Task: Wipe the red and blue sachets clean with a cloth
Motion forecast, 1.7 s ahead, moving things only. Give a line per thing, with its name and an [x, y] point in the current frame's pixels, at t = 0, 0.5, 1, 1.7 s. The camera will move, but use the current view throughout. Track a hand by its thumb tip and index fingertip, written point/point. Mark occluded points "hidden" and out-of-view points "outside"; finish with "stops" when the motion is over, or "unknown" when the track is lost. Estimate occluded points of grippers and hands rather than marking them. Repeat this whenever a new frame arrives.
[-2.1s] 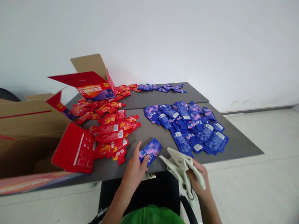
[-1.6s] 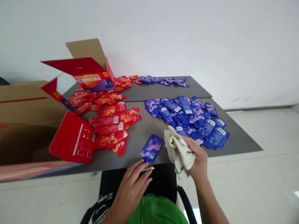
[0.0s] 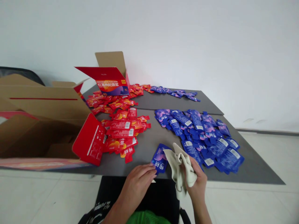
off-white cloth: [180, 169] [182, 171] [183, 174] [183, 181]
blue sachet: [161, 158] [137, 148] [133, 120] [190, 105]
left hand: [155, 176]/[159, 172] [130, 134]/[131, 135] [122, 113]/[122, 116] [188, 108]/[187, 110]
right hand: [182, 164]/[182, 156] [184, 166]/[183, 158] [184, 168]/[182, 159] [180, 180]/[176, 169]

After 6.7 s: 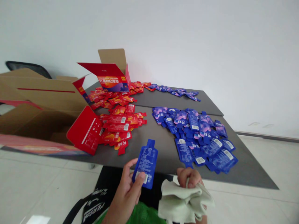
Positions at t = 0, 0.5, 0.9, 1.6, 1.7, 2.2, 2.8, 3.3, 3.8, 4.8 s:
off-white cloth: [183, 202] [179, 198] [178, 181] [160, 155] [148, 155] [151, 144] [144, 154] [153, 141] [152, 143] [141, 164]
blue sachet: [146, 164] [142, 153] [145, 155] [143, 155] [140, 157] [143, 157] [143, 156] [143, 156] [143, 157] [148, 146]
left hand: [143, 171]/[139, 161] [141, 157]/[142, 151] [145, 179]/[148, 170] [140, 171]/[145, 172] [138, 172]/[144, 172] [136, 171]/[144, 170] [135, 173]/[143, 171] [136, 173]/[143, 168] [136, 172]/[143, 167] [135, 175]/[142, 173]
right hand: [201, 197]/[188, 192] [196, 192]/[183, 189] [182, 174]/[177, 173] [159, 151]/[159, 141] [147, 157]/[143, 147] [152, 144]/[146, 136] [145, 155]/[138, 147] [155, 141]/[148, 133] [154, 143]/[147, 137] [143, 163]/[135, 157]

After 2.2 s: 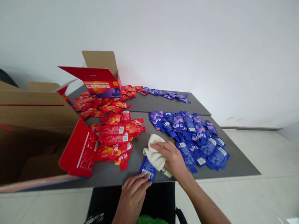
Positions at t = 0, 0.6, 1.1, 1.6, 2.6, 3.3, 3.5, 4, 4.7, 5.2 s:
off-white cloth: [156, 153] [151, 166] [158, 150] [155, 151] [149, 176] [153, 157] [157, 148] [156, 149] [182, 188] [181, 189]
blue sachet: [149, 168] [148, 167] [148, 166] [148, 168] [151, 155] [148, 170] [148, 167] [149, 166] [151, 164] [156, 151]
left hand: [144, 185]/[152, 182] [143, 188]/[151, 183] [143, 187]/[151, 181] [144, 187]/[151, 180] [143, 190]/[150, 186] [143, 189]/[150, 181] [144, 188]/[151, 180] [145, 188]/[151, 181] [156, 157]/[153, 146] [155, 155]/[162, 156]
right hand: [157, 153]/[150, 145] [152, 166]/[144, 159] [159, 149]/[152, 142] [157, 150]/[150, 145] [151, 175]/[141, 170] [154, 156]/[147, 150] [159, 147]/[152, 140] [158, 149]/[151, 142] [182, 181]/[180, 174] [181, 182]/[178, 174]

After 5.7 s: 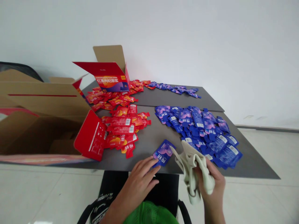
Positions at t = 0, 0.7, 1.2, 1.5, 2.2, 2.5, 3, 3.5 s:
off-white cloth: [194, 168] [171, 148] [166, 149] [164, 156] [166, 150] [180, 158] [189, 176] [190, 179]
blue sachet: [164, 153] [162, 155] [159, 158] [156, 162] [159, 158] [164, 153] [164, 155] [178, 130]
left hand: [155, 180]/[160, 168] [157, 179]/[163, 170] [156, 176]/[163, 170] [155, 176]/[162, 171] [155, 175]/[163, 170] [163, 165]/[164, 157] [165, 155]/[163, 143] [179, 121]/[175, 130]
right hand: [193, 166]/[195, 157] [174, 148]/[167, 138] [170, 149]/[163, 139] [165, 155]/[157, 148] [168, 151]/[161, 142] [182, 154]/[180, 144] [191, 171]/[189, 162] [192, 174]/[189, 164]

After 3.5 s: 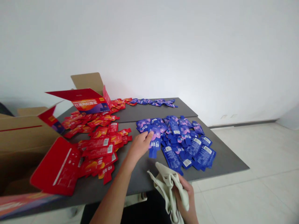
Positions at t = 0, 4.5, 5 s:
blue sachet: [154, 141] [158, 130] [158, 130]

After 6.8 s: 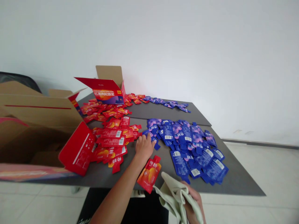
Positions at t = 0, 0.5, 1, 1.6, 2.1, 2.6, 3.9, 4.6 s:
off-white cloth: [177, 197] [176, 198] [176, 198] [176, 196] [174, 195] [174, 196] [181, 197] [156, 168]
blue sachet: [151, 138] [154, 137] [158, 131] [160, 129] [157, 132] hidden hidden hidden
blue sachet: [153, 123] [153, 123] [153, 123] [153, 123] [150, 122] [159, 123] hidden hidden
left hand: [155, 141]/[149, 134] [157, 146]/[152, 136] [163, 143]/[158, 132] [163, 139]/[161, 132] [153, 129]/[151, 123] [157, 130]/[156, 124] [147, 198]/[154, 185] [139, 195]/[149, 188]
right hand: [179, 196]/[174, 192] [181, 199]/[176, 190] [181, 200]/[176, 190] [181, 200]/[176, 192] [182, 201]/[178, 190] [186, 206]/[178, 193] [181, 189]/[177, 185] [157, 168]/[150, 159]

